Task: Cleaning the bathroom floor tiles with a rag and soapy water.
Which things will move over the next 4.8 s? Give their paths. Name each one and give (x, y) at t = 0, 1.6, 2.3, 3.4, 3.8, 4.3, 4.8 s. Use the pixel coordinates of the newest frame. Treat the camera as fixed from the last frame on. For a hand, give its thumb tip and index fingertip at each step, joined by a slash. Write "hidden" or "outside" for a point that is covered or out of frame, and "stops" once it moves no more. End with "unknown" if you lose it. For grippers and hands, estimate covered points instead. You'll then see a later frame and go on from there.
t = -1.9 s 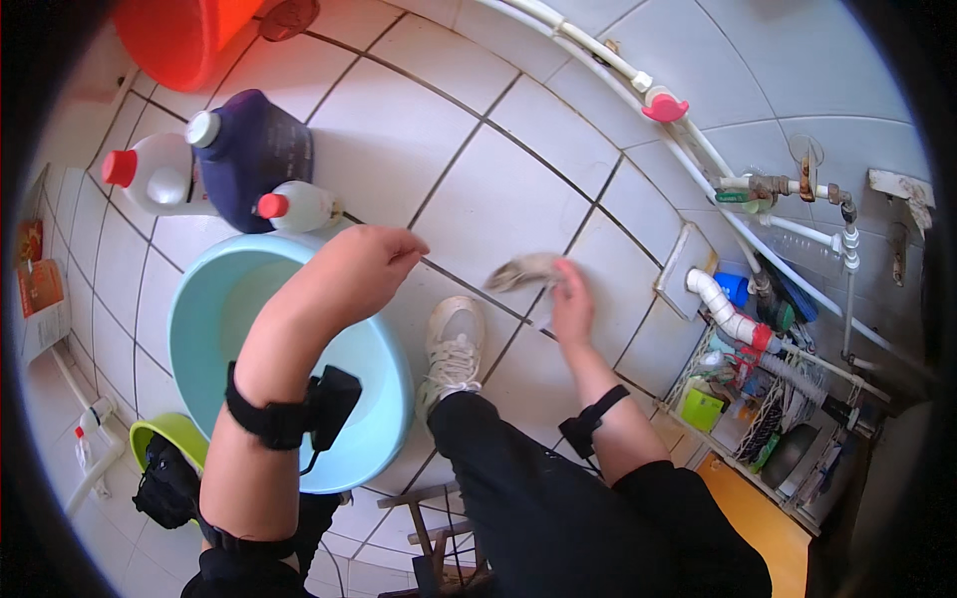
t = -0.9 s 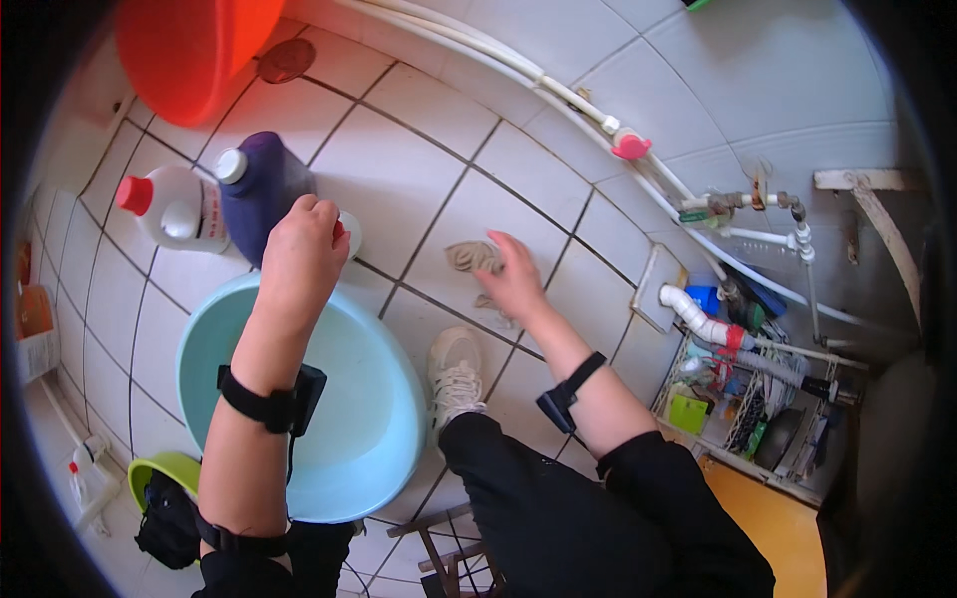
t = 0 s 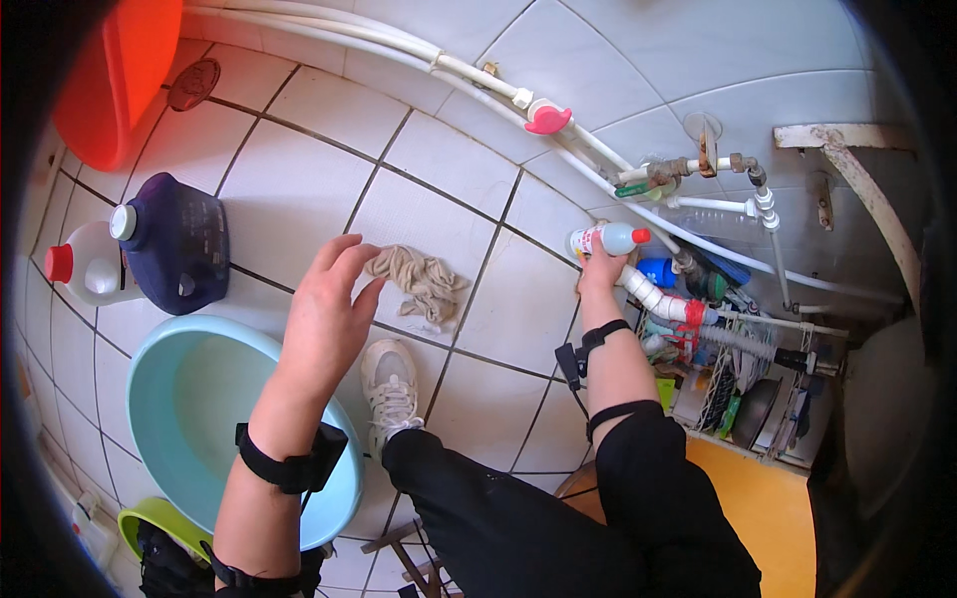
beige cleaning rag: (420, 283) (366, 311) outside hidden (161, 499) (161, 486) (165, 480)
large white disinfectant bottle with red cap: (99, 265) (52, 296) hidden hidden hidden hidden hidden
right hand: (594, 232)/(616, 234) (433, 298)/(428, 270) (362, 185)/(358, 187) (161, 457)/(165, 448) (265, 440)/(238, 410) (265, 440)/(254, 429) (239, 380)/(233, 362)

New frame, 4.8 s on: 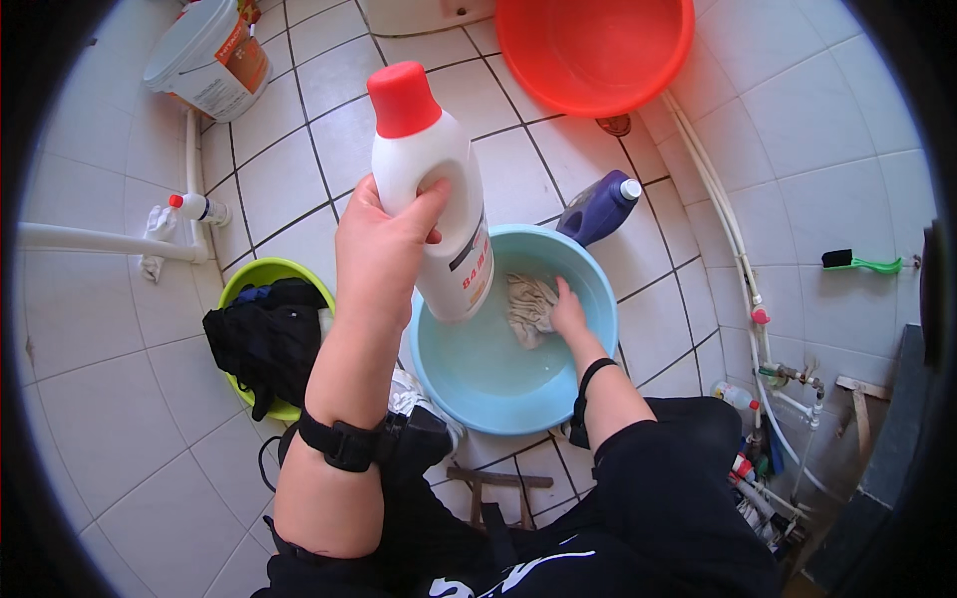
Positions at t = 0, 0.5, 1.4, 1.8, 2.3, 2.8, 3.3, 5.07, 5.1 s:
beige cleaning rag: (531, 308) (504, 331) (564, 329) (545, 350) (548, 358) (558, 358) (572, 336) (598, 317) (602, 319)
large white disinfectant bottle with red cap: (437, 202) (406, 214) (482, 324) (508, 335) (531, 343) (519, 351) (519, 382) (500, 233) (508, 233)
left hand: (445, 178)/(424, 174) (416, 187)/(397, 183) (493, 298)/(469, 263) (521, 317)/(503, 283) (559, 324)/(536, 288) (556, 354)/(532, 315) (544, 391)/(523, 350) (514, 255)/(486, 232) (524, 259)/(493, 233)
right hand: (546, 305)/(547, 293) (518, 340)/(515, 331) (583, 318)/(569, 307) (567, 335)/(549, 326) (560, 336)/(545, 330) (565, 331)/(559, 322) (568, 304)/(572, 296) (605, 273)/(592, 278) (610, 273)/(596, 278)

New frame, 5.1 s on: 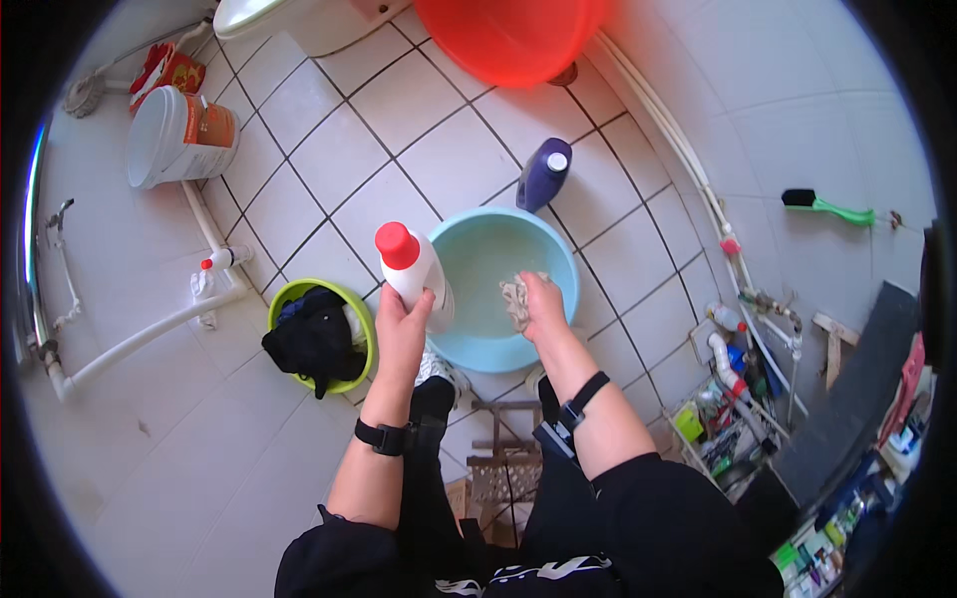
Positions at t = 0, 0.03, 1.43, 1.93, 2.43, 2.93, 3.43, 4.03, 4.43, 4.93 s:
beige cleaning rag: (517, 299) (517, 302) hidden hidden (837, 343) (695, 360) (882, 415) hidden (876, 459) hidden

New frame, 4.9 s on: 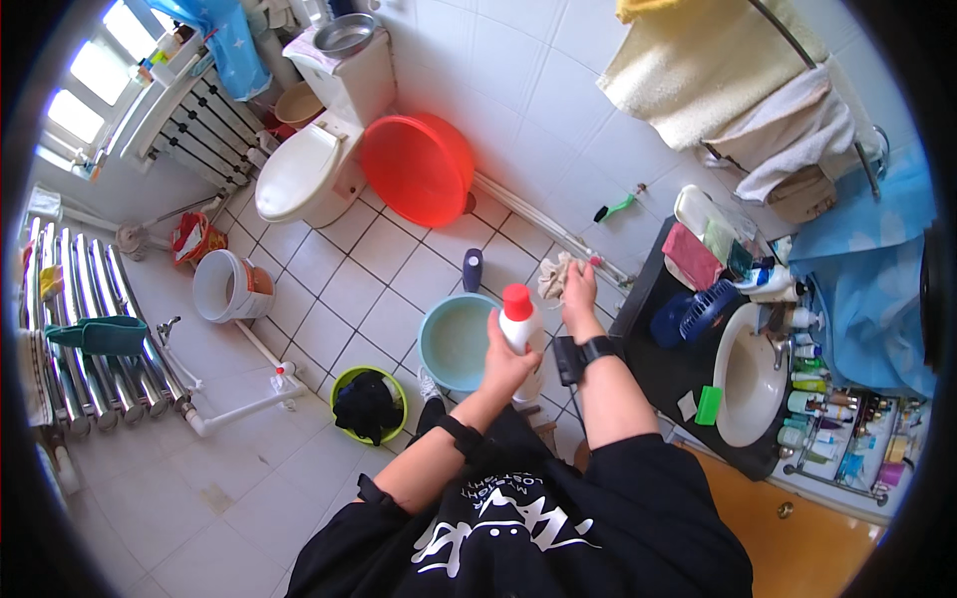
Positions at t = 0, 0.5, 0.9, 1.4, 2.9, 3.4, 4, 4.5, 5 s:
beige cleaning rag: (555, 275) (523, 244) (518, 270) (558, 284) (537, 306) (537, 296) (601, 281) (554, 294) (587, 296)
large white disinfectant bottle with red cap: (517, 333) (463, 300) (480, 320) (492, 327) (479, 284) (478, 271) (505, 257) (542, 248) (564, 284)
left hand: (535, 344)/(489, 305) (499, 297)/(467, 262) (517, 318)/(494, 280) (511, 331)/(485, 286) (440, 250)/(395, 248) (439, 263)/(388, 268) (415, 281)/(430, 270) (516, 287)/(480, 262) (520, 322)/(496, 296)
right hand: (566, 262)/(563, 260) (541, 262)/(533, 240) (521, 244)/(517, 252) (586, 266)/(551, 257) (555, 290)/(534, 275) (555, 264)/(554, 252) (613, 241)/(575, 221) (558, 258)/(528, 240) (589, 264)/(572, 245)

